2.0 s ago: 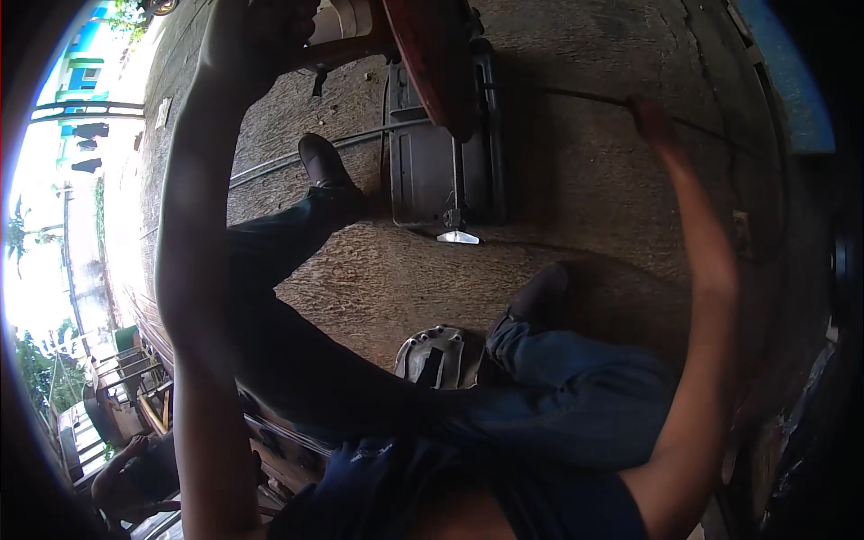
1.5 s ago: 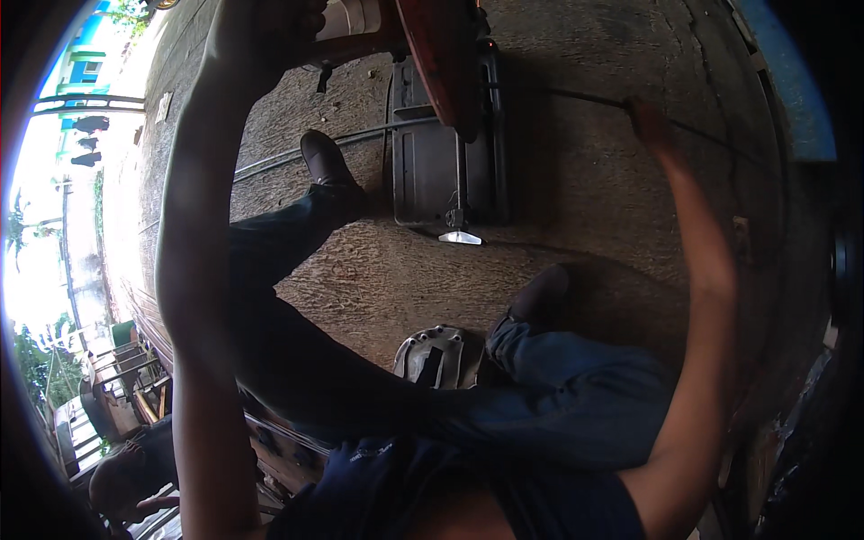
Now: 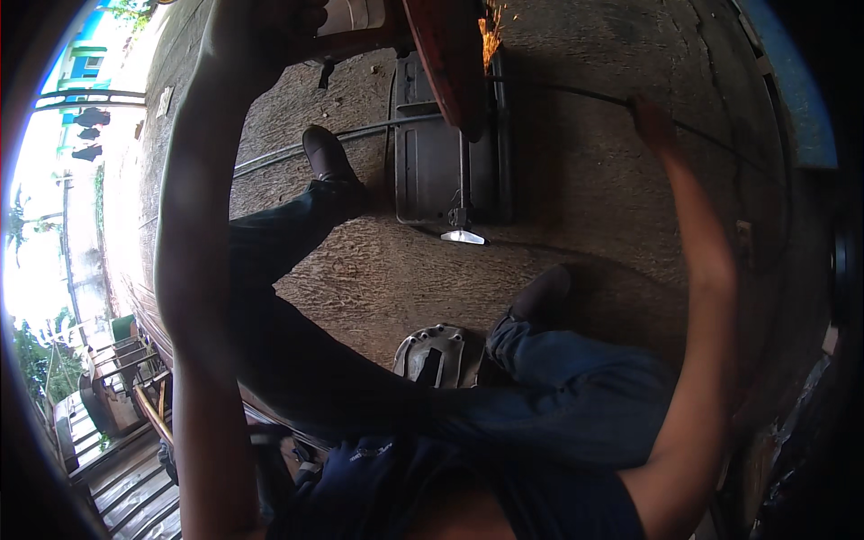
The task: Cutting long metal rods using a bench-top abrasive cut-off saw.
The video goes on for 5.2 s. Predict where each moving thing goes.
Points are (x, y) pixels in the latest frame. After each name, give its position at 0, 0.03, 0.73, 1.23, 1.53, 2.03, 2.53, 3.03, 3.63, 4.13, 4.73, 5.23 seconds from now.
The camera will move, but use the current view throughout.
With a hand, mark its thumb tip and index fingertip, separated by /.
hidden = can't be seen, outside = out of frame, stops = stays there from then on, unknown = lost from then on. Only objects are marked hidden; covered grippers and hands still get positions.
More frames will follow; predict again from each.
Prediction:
red cut-off saw head: (433, 45) (433, 45) (434, 46) (433, 46) (432, 46) (435, 45) (438, 45) (416, 12) (405, 0) stops
bunch of metal rod lengths: (648, 109) (648, 109) (648, 110) (647, 111) (645, 111) (650, 111) (649, 113) (670, 93) (737, 37) hidden (610, 79) (415, 27)
right hand: (637, 108)/(632, 101) (637, 108)/(633, 101) (637, 106)/(632, 101) (635, 107)/(632, 101) (635, 107)/(631, 100) (637, 105)/(633, 100) (636, 107)/(634, 102) (666, 93)/(662, 86) (740, 55)/(738, 27) unknown

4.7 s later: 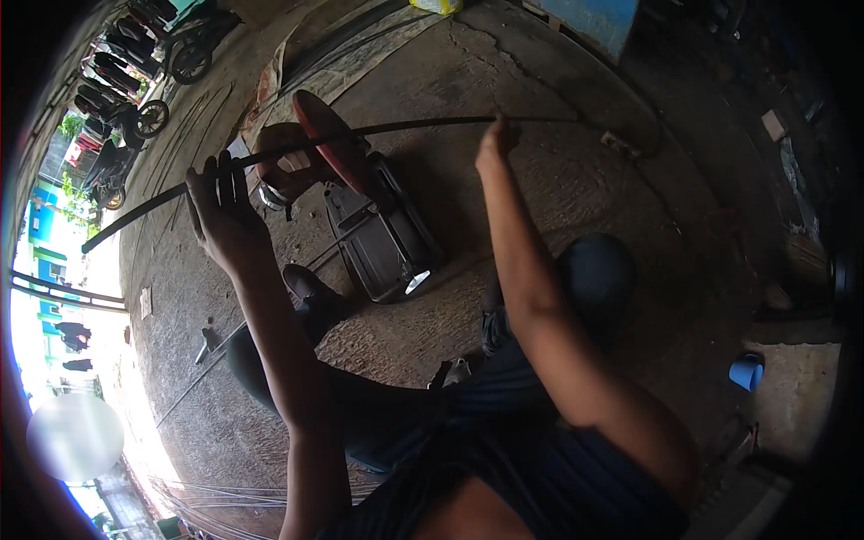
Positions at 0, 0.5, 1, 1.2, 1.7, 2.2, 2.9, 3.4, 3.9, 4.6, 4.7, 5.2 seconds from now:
bunch of metal rod lengths: (385, 128) (335, 150) (342, 143) (341, 145) (341, 151) (354, 147) (359, 131) (331, 151) (347, 122) (251, 49) (284, 63) hidden
left hand: (190, 180)/(192, 167) (162, 241)/(170, 227) (181, 256)/(192, 238) (179, 260)/(189, 243) (190, 266)/(189, 260) (189, 312)/(181, 304) (182, 320)/(177, 317) (189, 278)/(177, 273) (176, 255)/(177, 244) (119, 157)/(125, 150) (129, 164)/(134, 152) (124, 276)/(127, 255)
right hand: (493, 110)/(487, 114) (499, 110)/(487, 104) (525, 89)/(512, 84) (522, 89)/(509, 83) (515, 85)/(500, 85) (428, 97)/(419, 108) (395, 89)/(393, 97) (505, 58)/(496, 59) (537, 50)/(531, 48) outside outside unknown

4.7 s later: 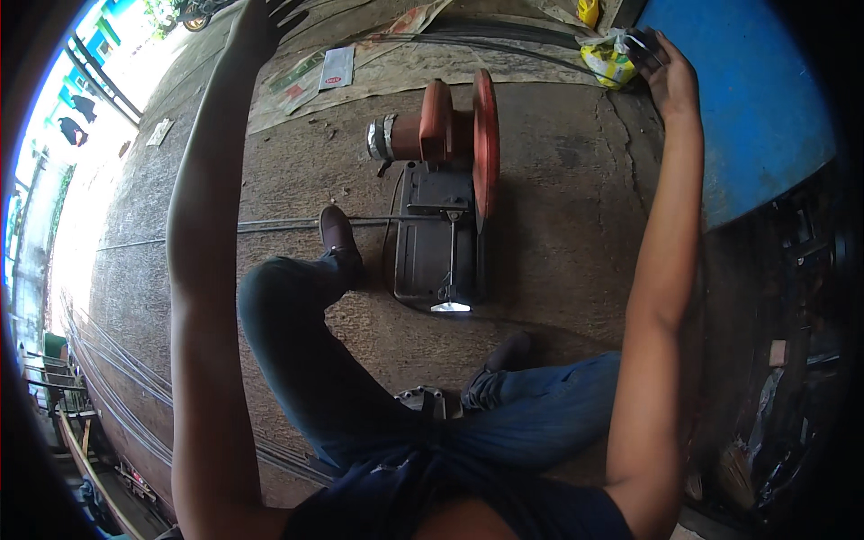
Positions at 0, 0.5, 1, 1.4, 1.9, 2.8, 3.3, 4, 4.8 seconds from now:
short metal rod: (286, 227) (286, 227) (286, 227) (286, 227) (286, 227) (286, 227) (286, 227) (335, 224) (315, 240)
metal vise screw handle: (451, 306) (451, 306) (451, 306) (451, 306) (452, 302) (445, 304) (427, 305) stops
left hand: outside (168, 119)/(188, 94) (250, 135)/(267, 125) (331, 189)/(321, 169) (316, 203)/(308, 181) (349, 190)/(340, 166) (331, 200)/(322, 177) (300, 206)/(294, 184) (279, 212)/(269, 194)

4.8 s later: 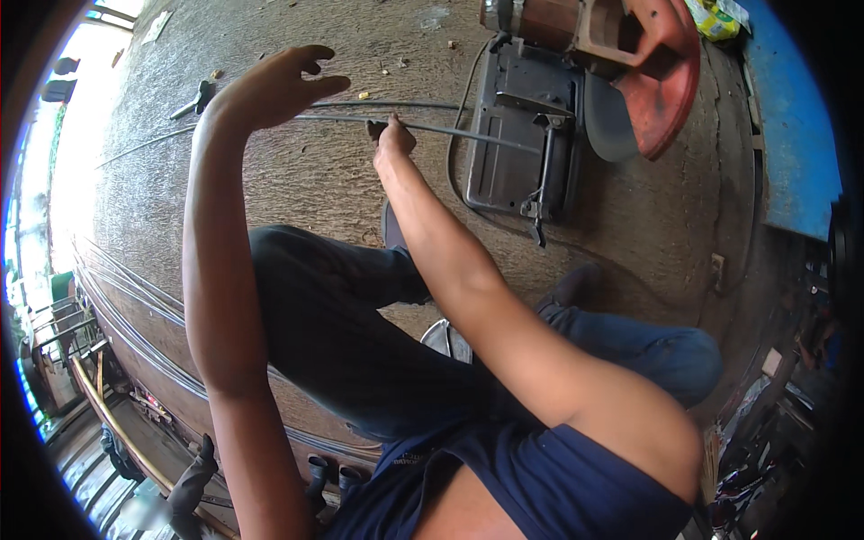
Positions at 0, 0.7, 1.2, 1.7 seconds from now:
short metal rod: (367, 120) (568, 205) (605, 222) (649, 256)
left hand: (346, 81)/(325, 54) (368, 106)/(364, 120) (428, 129)/(441, 136) (438, 114)/(452, 118)
right hand: (397, 112)/(389, 115) (668, 242)/(661, 239) (694, 279)/(684, 274) (732, 296)/(724, 287)

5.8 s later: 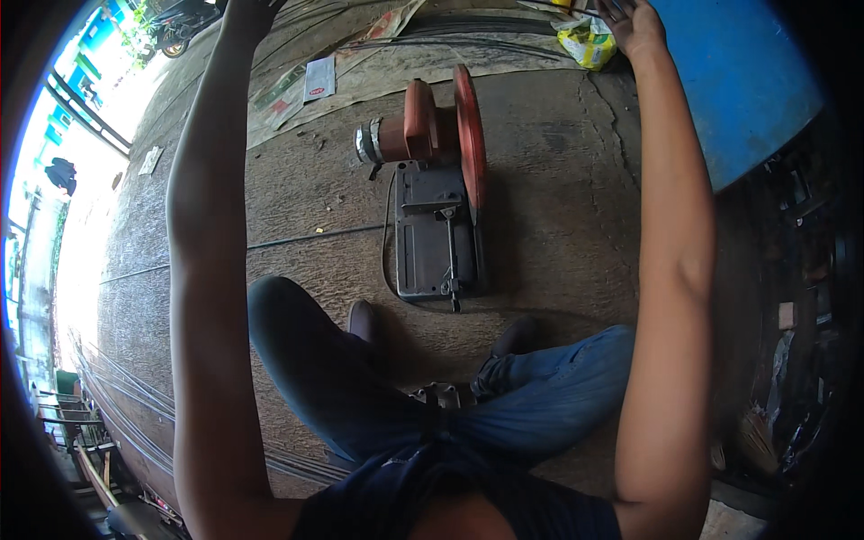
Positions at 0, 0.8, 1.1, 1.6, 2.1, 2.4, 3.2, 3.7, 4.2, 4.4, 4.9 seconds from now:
long metal rod: (257, 246) (257, 246) (257, 246) (257, 246) (248, 228) (254, 229) (265, 220) (275, 219) (302, 215) (302, 215) (314, 219)
left hand: outside (264, 127)/(280, 121) (213, 151)/(219, 154) (299, 193)/(295, 184) (352, 233)/(351, 222) (339, 232)/(344, 225) (324, 226)/(331, 218) (331, 224)/(337, 221) (382, 218)/(378, 211) (384, 218)/(376, 210) (332, 232)/(329, 222)
right hand: (644, 1)/outside (697, 131)/(675, 120) (371, 310)/(375, 305) (361, 289)/(364, 288) (396, 317)/(401, 319) (386, 324)/(391, 326) (385, 333)/(392, 334) (362, 340)/(367, 341) (372, 336)/(377, 337) (372, 334)/(376, 335) (379, 325)/(384, 326)

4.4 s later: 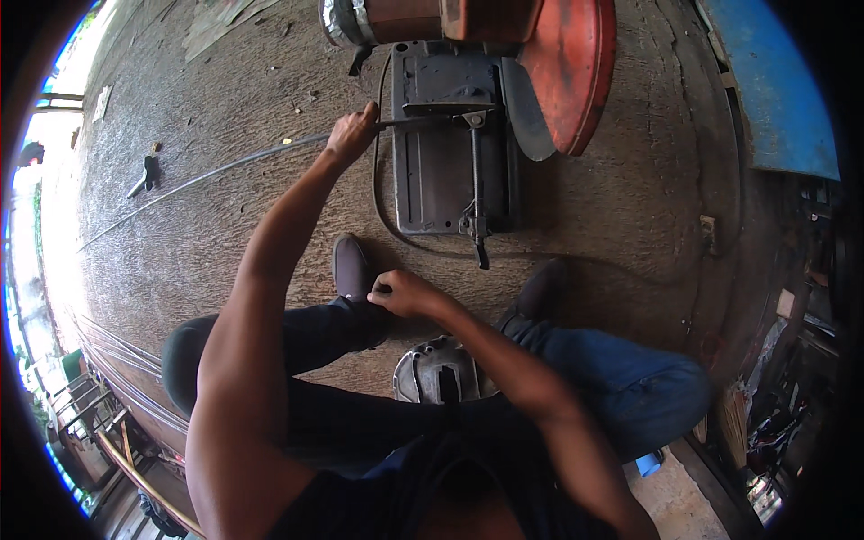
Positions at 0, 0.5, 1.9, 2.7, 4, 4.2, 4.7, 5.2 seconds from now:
long metal rod: (243, 161) (267, 153) (303, 143) (234, 172) (325, 138) (353, 134) (416, 117) (418, 119)
left hand: (381, 125)/(369, 115) (310, 148)/(304, 135) (382, 122)/(378, 94) (267, 201)/(268, 202) (293, 190)/(292, 193) (295, 178)/(291, 177) (346, 132)/(342, 123) (351, 132)/(351, 133)
right hand: (370, 298)/(376, 294) (380, 284)/(386, 281) (573, 185)/(570, 185) (556, 126)/(559, 118) (616, 127)/(611, 119) (672, 145)/(671, 132) (561, 123)/(568, 126) (572, 127)/(576, 122)

